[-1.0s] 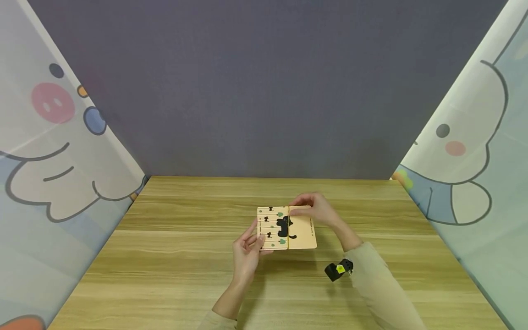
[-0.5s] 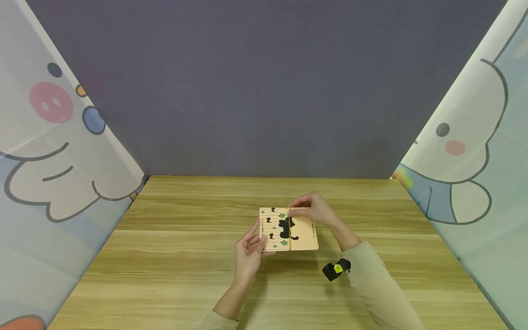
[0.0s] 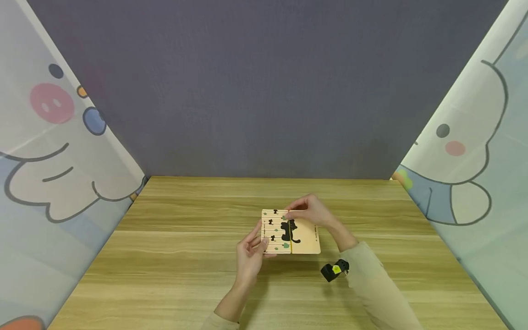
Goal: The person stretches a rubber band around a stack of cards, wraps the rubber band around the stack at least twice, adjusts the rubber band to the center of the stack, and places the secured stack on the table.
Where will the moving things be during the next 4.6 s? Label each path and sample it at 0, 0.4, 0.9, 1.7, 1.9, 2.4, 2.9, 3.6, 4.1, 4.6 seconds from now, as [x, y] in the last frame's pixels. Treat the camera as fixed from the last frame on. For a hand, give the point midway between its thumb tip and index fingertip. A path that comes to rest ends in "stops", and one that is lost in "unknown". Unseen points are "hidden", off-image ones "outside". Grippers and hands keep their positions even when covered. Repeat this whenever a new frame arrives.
rubber-banded stack of cat cards: [290, 231] [288, 228] [282, 221] [277, 213] stops
left hand: [264, 233] [261, 232] [254, 226] [249, 219] [249, 218] [250, 219] [253, 218] [255, 217] stops
right hand: [285, 218] [291, 207] [305, 205] [304, 236] [309, 237] [312, 228] [307, 226] [301, 223] stops

